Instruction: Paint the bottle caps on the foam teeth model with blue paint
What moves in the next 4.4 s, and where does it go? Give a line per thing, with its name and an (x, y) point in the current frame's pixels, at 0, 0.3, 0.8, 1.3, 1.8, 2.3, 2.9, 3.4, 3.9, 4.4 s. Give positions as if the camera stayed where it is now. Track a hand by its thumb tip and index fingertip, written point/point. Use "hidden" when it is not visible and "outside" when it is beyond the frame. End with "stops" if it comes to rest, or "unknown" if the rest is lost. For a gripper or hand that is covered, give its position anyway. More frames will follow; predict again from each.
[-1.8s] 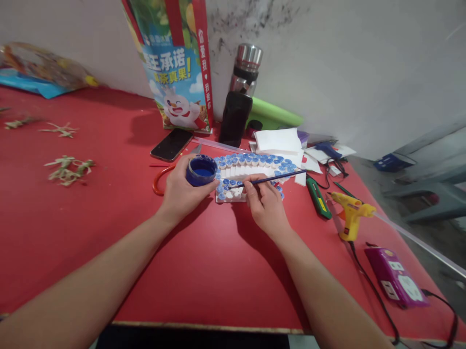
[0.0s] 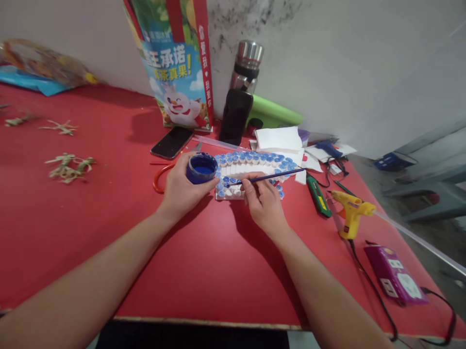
small jar of blue paint: (202, 169) (201, 169) (205, 171) (205, 172) (207, 173) stops
thin blue paintbrush: (267, 177) (266, 178) (278, 175) (275, 171) (271, 172) (269, 173) (270, 173) (265, 176) (260, 179) (261, 178)
left hand: (218, 178)/(204, 159) (218, 178)/(203, 160) (221, 181)/(207, 162) (222, 183)/(208, 163) (223, 183)/(208, 163) (224, 184)/(210, 164) stops

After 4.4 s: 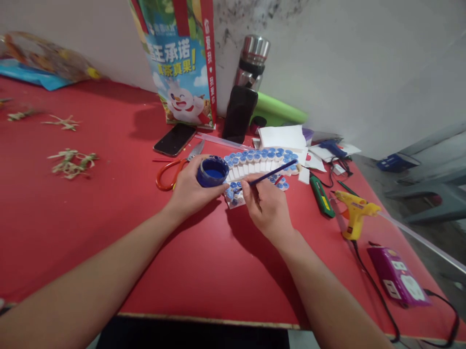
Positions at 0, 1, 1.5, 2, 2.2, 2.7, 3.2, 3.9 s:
thin blue paintbrush: (266, 176) (271, 173) (277, 170) (270, 172) (273, 172) (283, 169) (276, 171) (275, 172)
right hand: (243, 184)/(241, 187) (248, 180)/(246, 183) (251, 178)/(248, 182) (248, 181)/(247, 185) (250, 181)/(248, 185) (258, 177)/(255, 184) (254, 178)/(252, 187) (254, 179)/(251, 186)

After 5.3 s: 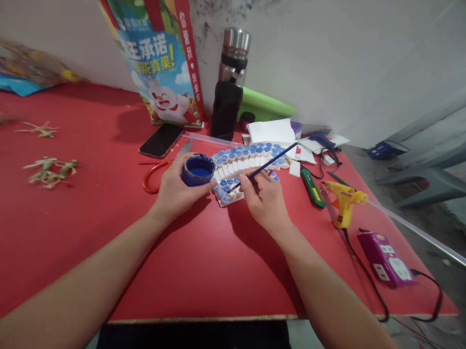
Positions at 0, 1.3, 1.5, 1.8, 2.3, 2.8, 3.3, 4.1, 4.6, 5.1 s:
thin blue paintbrush: (263, 168) (264, 168) (266, 167) (264, 167) (265, 165) (256, 166) (275, 167) (323, 166) (324, 160) (316, 156)
blue and white foam teeth model: (245, 168) (246, 168) (246, 168) (245, 169) (244, 168) (244, 168) (245, 167) (243, 157) (248, 161) (247, 166)
right hand: (241, 176)/(240, 184) (244, 175)/(241, 180) (244, 175)/(242, 181) (243, 174)/(242, 182) (242, 173)/(240, 180) (234, 176)/(232, 181) (251, 170)/(251, 177) (283, 171)/(277, 177) (321, 154)/(316, 162) (304, 153)/(294, 158)

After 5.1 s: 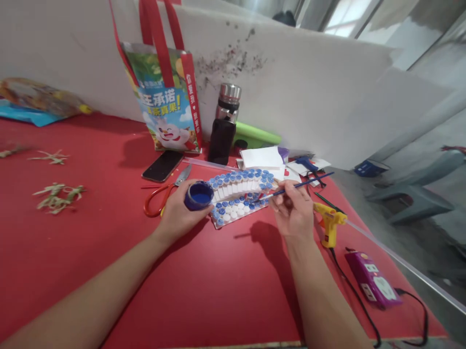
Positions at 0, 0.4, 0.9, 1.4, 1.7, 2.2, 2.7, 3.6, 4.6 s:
small jar of blue paint: (199, 196) (200, 199) (200, 199) (198, 198) (199, 197) (209, 208) (212, 211) (213, 212) (202, 198)
thin blue paintbrush: (295, 186) (280, 177) (301, 189) (297, 191) (331, 191) (282, 200) (267, 202) (263, 201) (265, 197)
left hand: (211, 205)/(201, 187) (214, 207)/(204, 187) (213, 207)/(204, 189) (213, 206)/(202, 189) (213, 205)/(201, 188) (219, 217)/(214, 196) (217, 221)/(218, 199) (215, 222)/(219, 199) (213, 207)/(205, 188)
right hand: (286, 184)/(279, 187) (264, 179)/(257, 180) (302, 182)/(300, 187) (295, 188)/(293, 194) (315, 189)/(315, 193) (260, 197)/(252, 200) (238, 205)/(232, 210) (235, 207)/(230, 211) (242, 200)/(238, 207)

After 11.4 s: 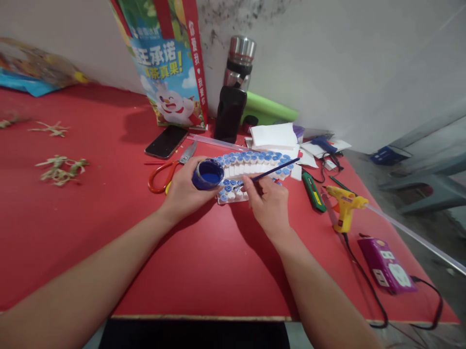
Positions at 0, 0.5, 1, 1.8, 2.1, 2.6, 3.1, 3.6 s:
small jar of blue paint: (208, 174) (208, 175) (208, 176) (208, 175) (209, 175) (208, 175) (208, 175) (216, 186)
thin blue paintbrush: (266, 174) (271, 173) (269, 173) (273, 173) (267, 174) (263, 175) (267, 173) (286, 178)
left hand: (221, 185)/(212, 165) (221, 186)/(211, 165) (221, 185)/(212, 165) (221, 185)/(211, 164) (221, 186)/(212, 165) (222, 186)/(212, 165) (222, 186)/(212, 165) (223, 194)/(224, 173)

